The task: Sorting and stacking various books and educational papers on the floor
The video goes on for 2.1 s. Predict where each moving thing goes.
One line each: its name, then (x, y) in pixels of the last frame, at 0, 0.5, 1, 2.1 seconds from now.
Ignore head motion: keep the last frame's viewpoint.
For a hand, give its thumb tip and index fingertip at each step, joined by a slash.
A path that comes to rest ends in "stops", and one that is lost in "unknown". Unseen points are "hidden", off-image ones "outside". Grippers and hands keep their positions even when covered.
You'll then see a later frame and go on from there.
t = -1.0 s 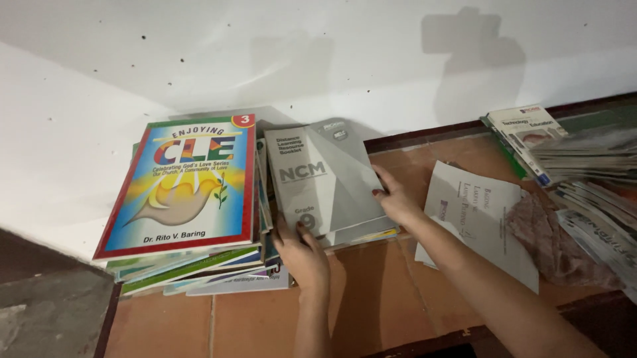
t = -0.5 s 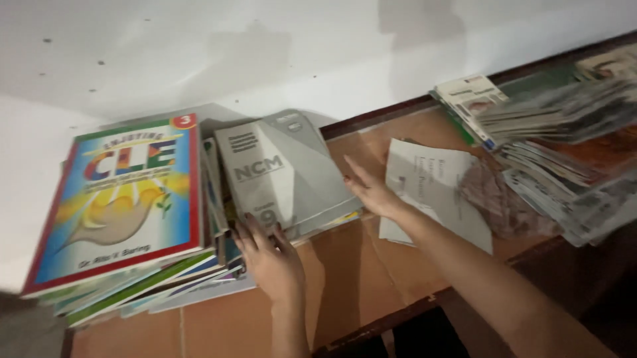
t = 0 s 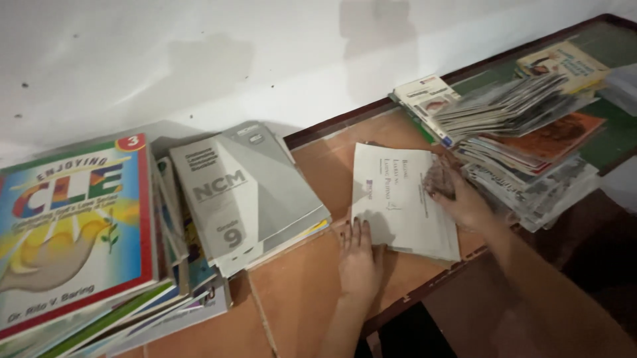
pinkish cleaning cloth: (444, 181) (420, 171) (424, 176) (420, 201)
left hand: (382, 245)/(364, 220) (378, 236)/(350, 216) (374, 240)/(366, 217) (373, 239)/(364, 214)
right hand: (435, 197)/(448, 167) (430, 190)/(425, 171) (398, 188)/(390, 174) (393, 224)/(376, 209)

